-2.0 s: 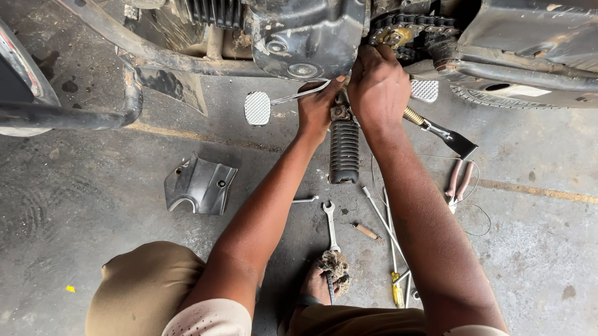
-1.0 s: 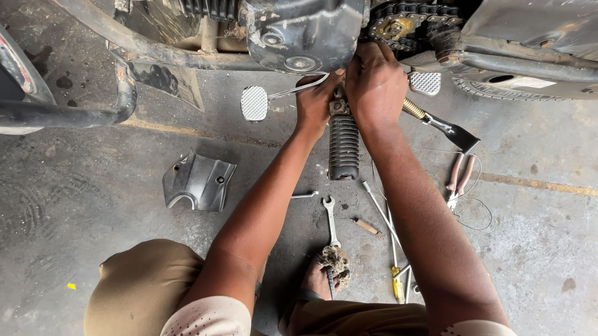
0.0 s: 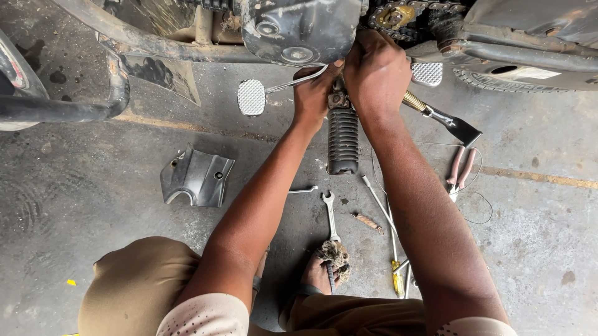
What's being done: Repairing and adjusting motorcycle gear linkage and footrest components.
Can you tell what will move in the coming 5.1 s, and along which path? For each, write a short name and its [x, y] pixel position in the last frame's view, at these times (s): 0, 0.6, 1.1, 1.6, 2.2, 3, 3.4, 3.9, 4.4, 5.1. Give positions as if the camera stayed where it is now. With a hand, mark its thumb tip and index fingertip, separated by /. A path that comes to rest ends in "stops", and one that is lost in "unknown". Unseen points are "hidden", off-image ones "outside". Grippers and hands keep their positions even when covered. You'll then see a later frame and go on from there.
right hand: [359, 45]/[358, 41] [359, 44]/[360, 38] [360, 43]/[360, 38] [359, 41]/[361, 35] [362, 42]/[363, 29] [360, 43]/[361, 31] [360, 42]/[362, 39] [359, 41]/[361, 30] [368, 39]/[362, 26] [370, 41]/[365, 34]

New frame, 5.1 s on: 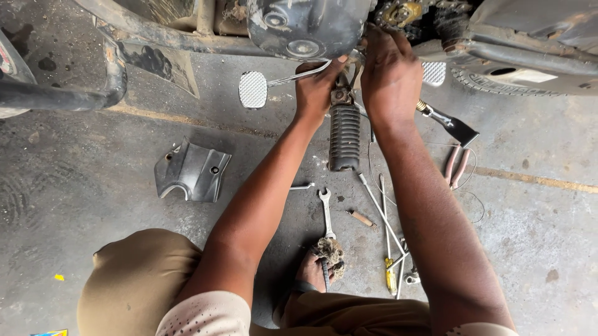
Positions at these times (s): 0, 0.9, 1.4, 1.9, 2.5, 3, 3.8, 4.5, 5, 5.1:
right hand: [375, 38]/[371, 31] [373, 40]/[368, 41] [363, 43]/[359, 36] [362, 44]/[366, 38] [362, 44]/[367, 35] [368, 38]/[370, 35] [363, 39]/[367, 30] [367, 44]/[371, 22] stops

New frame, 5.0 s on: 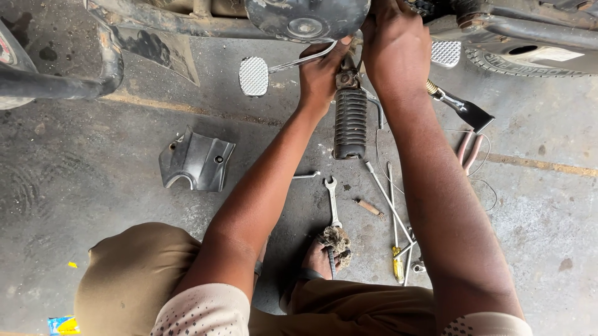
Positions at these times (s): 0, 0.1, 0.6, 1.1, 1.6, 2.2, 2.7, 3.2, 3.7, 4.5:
right hand: [368, 20]/[373, 4] [370, 22]/[375, 5] [370, 22]/[368, 10] [376, 27]/[377, 11] [378, 21]/[373, 19] [374, 19]/[373, 11] [368, 18]/[371, 14] [391, 18]/[392, 17] [380, 24]/[384, 29] [376, 24]/[379, 23]

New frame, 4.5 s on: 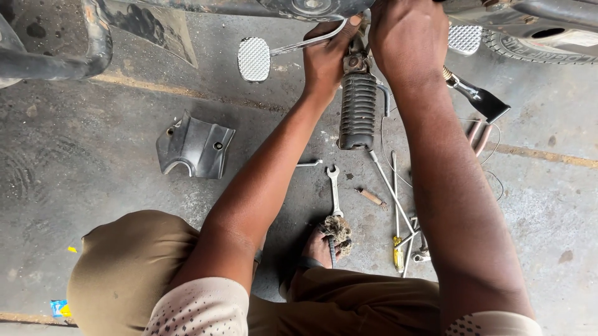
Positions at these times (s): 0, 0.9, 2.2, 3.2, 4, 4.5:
right hand: [389, 3]/[393, 2] [390, 7]/[392, 7] [386, 4]/[389, 12] [390, 6]/[392, 13] [432, 6]/[421, 9] [388, 12]/[389, 6]

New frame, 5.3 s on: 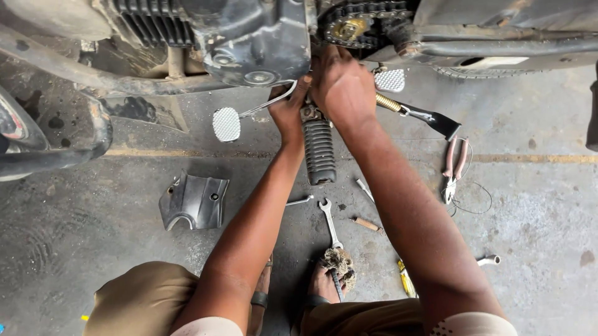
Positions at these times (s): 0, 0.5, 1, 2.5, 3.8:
right hand: [315, 68]/[327, 63] [328, 66]/[328, 60] [316, 64]/[319, 59] [320, 68]/[328, 66] [384, 66]/[390, 81]

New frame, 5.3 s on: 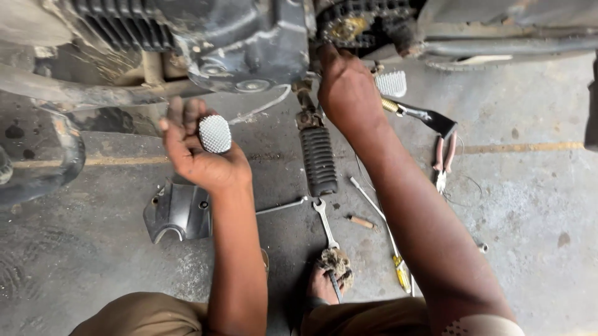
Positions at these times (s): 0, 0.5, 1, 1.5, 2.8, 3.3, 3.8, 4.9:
left hand: [160, 122]/[176, 96] [156, 124]/[179, 105] [170, 103]/[191, 101] [147, 138]/[172, 121] [242, 119]/[248, 117] [245, 118]/[251, 115] [243, 119]/[248, 117] [175, 78]/[157, 53]
right hand: [333, 62]/[327, 52] [310, 65]/[306, 58] [312, 60]/[318, 54] [320, 62]/[311, 52] [313, 62]/[321, 53] [313, 57]/[318, 57] [328, 65]/[335, 66] [316, 66]/[330, 70]

